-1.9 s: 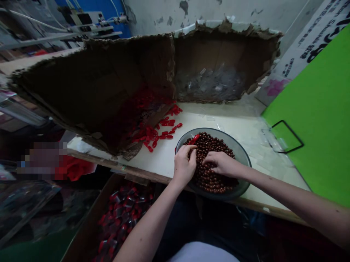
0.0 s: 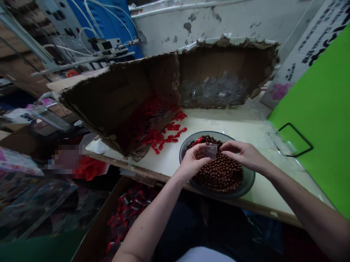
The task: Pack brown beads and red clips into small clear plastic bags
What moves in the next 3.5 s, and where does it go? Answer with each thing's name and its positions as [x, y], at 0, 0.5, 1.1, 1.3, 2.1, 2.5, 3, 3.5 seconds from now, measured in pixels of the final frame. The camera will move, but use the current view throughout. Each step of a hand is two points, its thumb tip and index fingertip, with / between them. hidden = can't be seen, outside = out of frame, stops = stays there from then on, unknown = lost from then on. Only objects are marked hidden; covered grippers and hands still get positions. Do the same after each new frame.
small clear plastic container: [210, 151] [209, 147] [175, 140] [179, 143] [207, 155] [212, 157] [212, 157] [211, 163]
red plastic clip cap: [200, 140] [200, 140] [196, 144] [194, 144] [208, 145] [215, 150] [216, 150] [217, 158]
left hand: [212, 159]/[209, 144] [212, 156]/[211, 141] [178, 141]/[177, 136] [184, 145]/[182, 139] [210, 155]/[209, 150] [215, 155]/[215, 151] [212, 154]/[214, 151] [215, 160]/[217, 157]
right hand: [223, 153]/[221, 151] [214, 170]/[213, 170] [203, 141]/[199, 140] [198, 145]/[195, 145] [221, 150]/[212, 145] [224, 152]/[219, 145] [224, 158]/[218, 146] [227, 167]/[218, 156]

